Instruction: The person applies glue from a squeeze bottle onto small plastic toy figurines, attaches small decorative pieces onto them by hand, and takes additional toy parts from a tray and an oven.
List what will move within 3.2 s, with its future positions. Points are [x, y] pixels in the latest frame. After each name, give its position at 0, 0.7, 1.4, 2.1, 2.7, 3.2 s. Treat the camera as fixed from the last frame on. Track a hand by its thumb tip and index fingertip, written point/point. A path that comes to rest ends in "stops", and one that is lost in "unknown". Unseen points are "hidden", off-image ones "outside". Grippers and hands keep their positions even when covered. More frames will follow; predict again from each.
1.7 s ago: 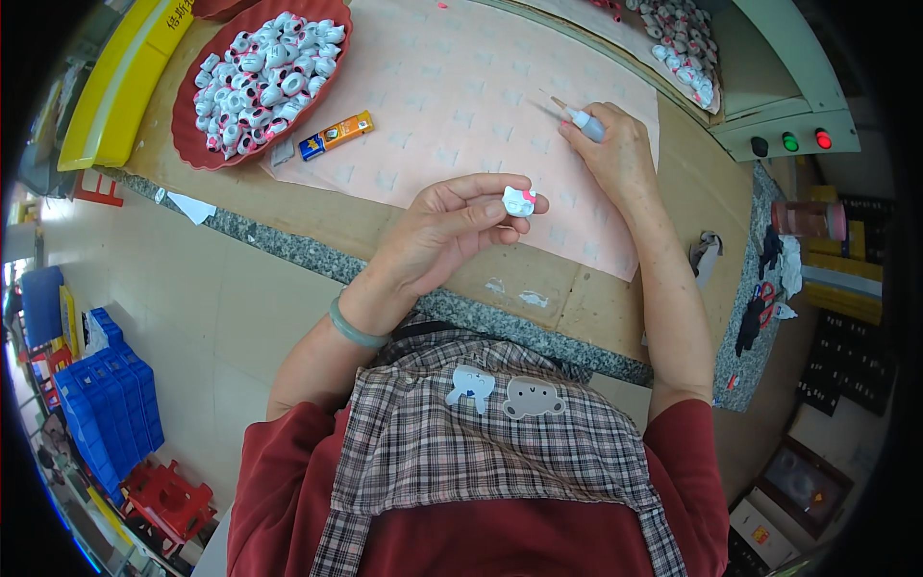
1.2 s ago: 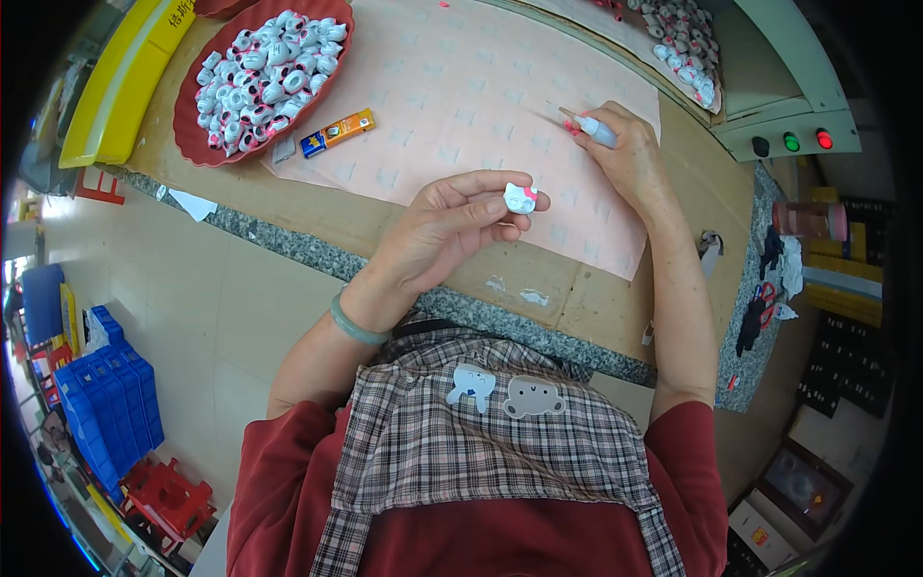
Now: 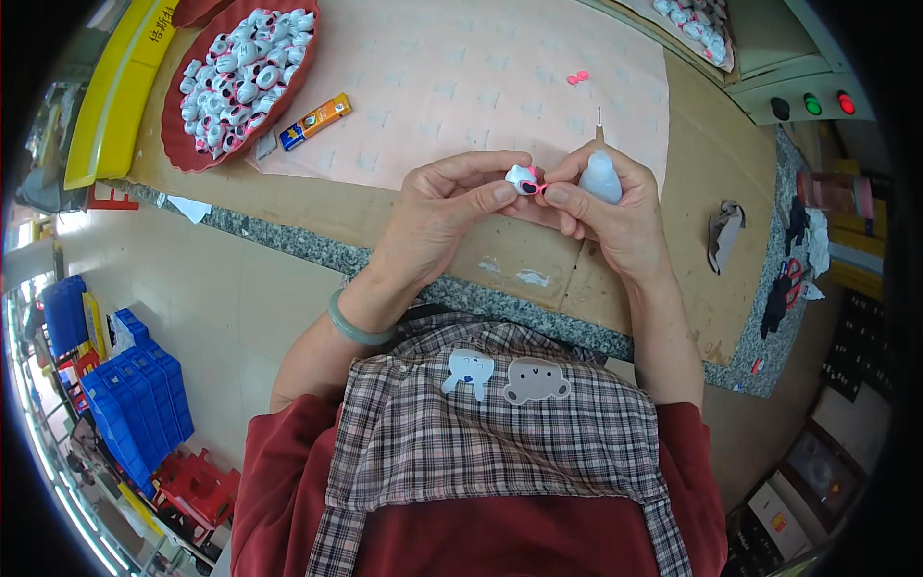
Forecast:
translucent glue squeeze bottle: [600, 176] [584, 185] [573, 180] [578, 166] [583, 160] [585, 158]
white toy head with pink bow: [522, 179] [519, 184] [515, 174] [521, 165] [526, 155] [527, 158]
tiny pink toy sunglasses: [534, 188] [528, 191] [527, 176] [532, 163] [536, 153] [539, 156]
left hand: [511, 185]/[525, 154] [524, 199]/[530, 166] [509, 185]/[515, 162] [517, 179]/[519, 154] [522, 168]/[524, 149] [523, 168]/[528, 154]
right hand: [552, 188]/[552, 183] [538, 192]/[548, 186] [528, 180]/[537, 162] [535, 166]/[538, 155] [542, 159]/[546, 148] [543, 157]/[550, 152]

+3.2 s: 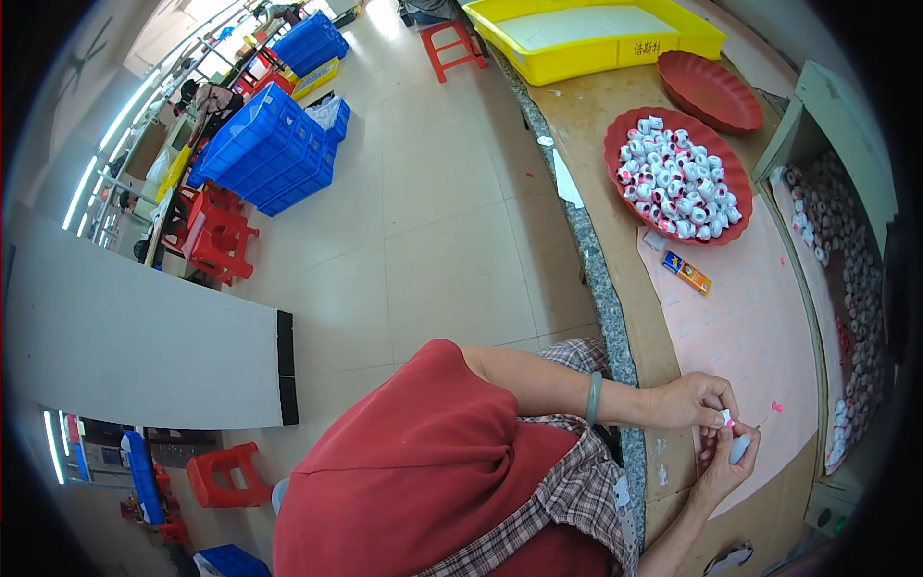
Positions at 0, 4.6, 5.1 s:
translucent glue squeeze bottle: [740, 447] [780, 484] [780, 484]

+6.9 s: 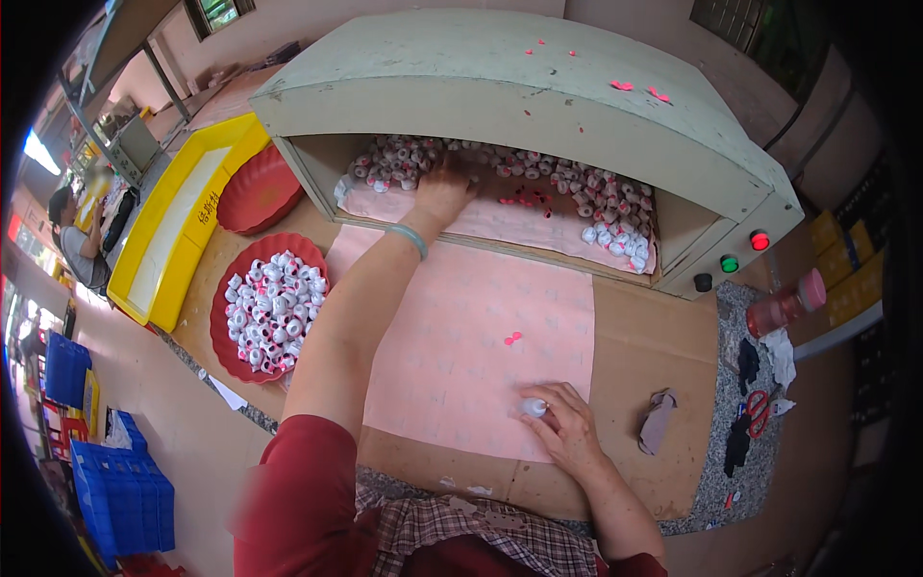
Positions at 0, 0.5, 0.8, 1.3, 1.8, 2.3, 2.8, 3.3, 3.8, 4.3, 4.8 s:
translucent glue squeeze bottle: [534, 408] [534, 406] [535, 405] [533, 406] [534, 408] [534, 409] [537, 412] [538, 411] [552, 405] [563, 408] [567, 413]
handful of white toy heads: hidden hidden hidden hidden [478, 323] [457, 321] stops
white toy head with pink bow: hidden hidden hidden hidden hidden [507, 346] [507, 346] [507, 346] [505, 350] [503, 354] [483, 402]
bunch of tiny pink toy sunglasses: [522, 199] [522, 199] [522, 199] [522, 199] [522, 199] [522, 199] [526, 220] [529, 240] [505, 344] stops
left hand: [476, 186]/[472, 165] [474, 181]/[467, 164] [467, 179]/[467, 161] [461, 174]/[464, 153] [475, 328]/[481, 311] [500, 245]/[501, 218] [521, 196]/[518, 184] [523, 240]/[525, 235] [504, 340]/[514, 329] [497, 342]/[513, 326] [500, 390]/[517, 366]

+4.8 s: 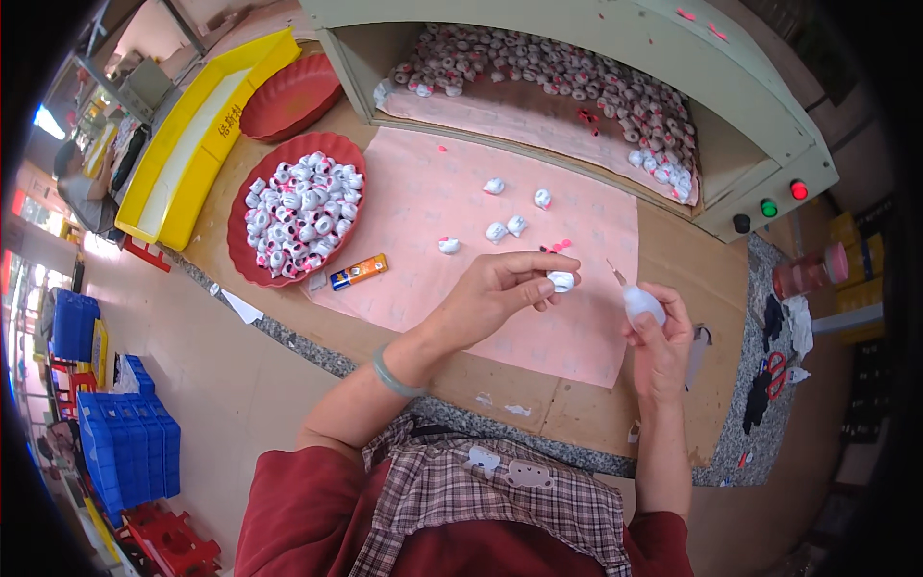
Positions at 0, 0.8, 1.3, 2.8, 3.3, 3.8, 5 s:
white toy head with pink bow: [561, 281] [543, 272] [549, 274] [546, 275] [543, 272] [542, 271] [545, 278]
left hand: [556, 290]/[573, 267] [539, 288]/[553, 258] [542, 293]/[557, 268] [541, 292]/[556, 267] [540, 289]/[553, 264] [539, 287]/[553, 263] [541, 295]/[556, 271]
right hand: [640, 313]/[643, 287] [646, 326]/[674, 278] [639, 331]/[671, 283] [639, 318]/[662, 277] [636, 316]/[660, 277] stops

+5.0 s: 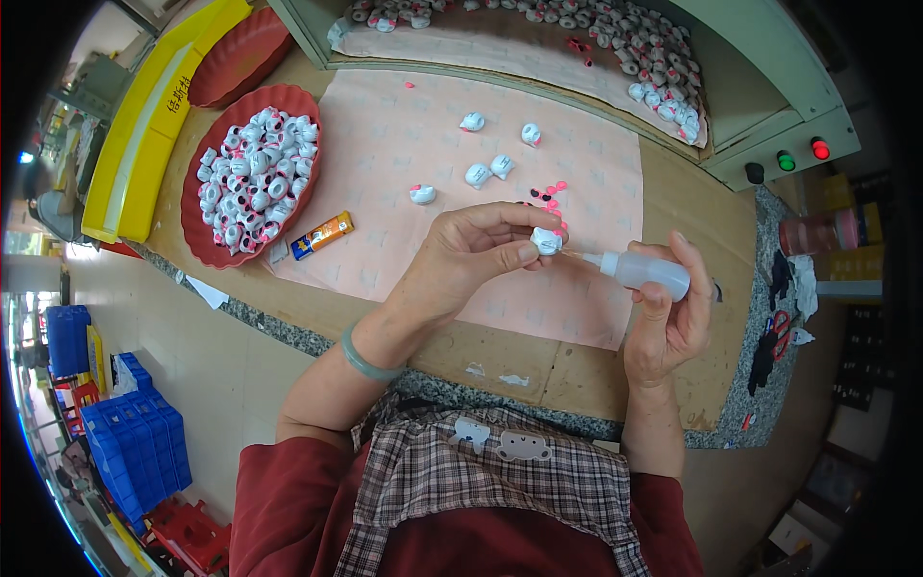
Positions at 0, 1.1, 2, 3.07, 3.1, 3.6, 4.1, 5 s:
translucent glue squeeze bottle: [645, 271] [652, 273] [646, 273] [631, 237] [625, 238] [586, 231] [584, 231] [629, 230]
white toy head with pink bow: [547, 241] [545, 241] [541, 233] [492, 182] [488, 181] [476, 172] [471, 169] [502, 191]
tiny pink toy sunglasses: hidden hidden hidden hidden hidden hidden [560, 224] [581, 231]
left hand: [537, 251]/[554, 222] [531, 241]/[552, 223] [526, 237]/[548, 212] [476, 188]/[493, 159] [472, 185]/[490, 157] [460, 177]/[476, 149] [454, 176]/[471, 146] [482, 192]/[502, 163]
right hand: [651, 284]/[672, 233] [658, 284]/[682, 234] [648, 282]/[671, 236] [597, 234]/[609, 219] [593, 234]/[603, 219] [574, 233]/[577, 219] [574, 237]/[576, 220] [592, 235]/[594, 228]

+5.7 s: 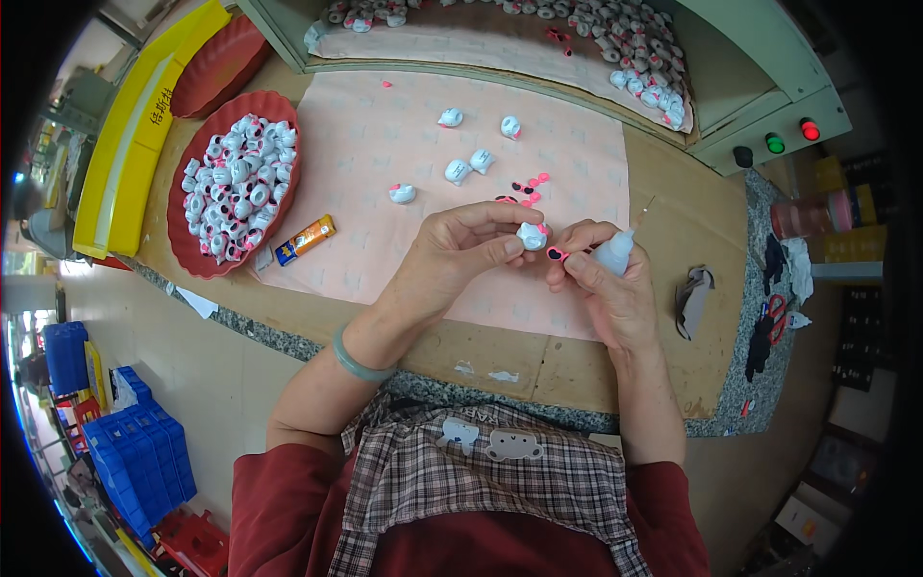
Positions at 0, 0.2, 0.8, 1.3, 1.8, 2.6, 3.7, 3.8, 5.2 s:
translucent glue squeeze bottle: [614, 252] [606, 257] [604, 256] [590, 268] [579, 270] [573, 242] [587, 244] [599, 251] [577, 248]
tiny pink toy sunglasses: [557, 254] [547, 257] [543, 255] [540, 257] [535, 252] [528, 235] [539, 234] [558, 234] hidden
left hand: [520, 246]/[536, 217] [523, 248]/[539, 222] [531, 259]/[544, 230] [526, 261]/[540, 233] [524, 258]/[537, 236] [516, 241]/[531, 223] [522, 238]/[540, 209] [536, 242]/[554, 222] [252, 164]/[254, 132]
right hand: [571, 255]/[570, 243] [563, 259]/[564, 247] [558, 255]/[567, 247] [546, 262]/[559, 252] [542, 260]/[557, 246] [530, 242]/[549, 221] [546, 240]/[551, 224] [557, 246]/[566, 230] [542, 241]/[547, 238]

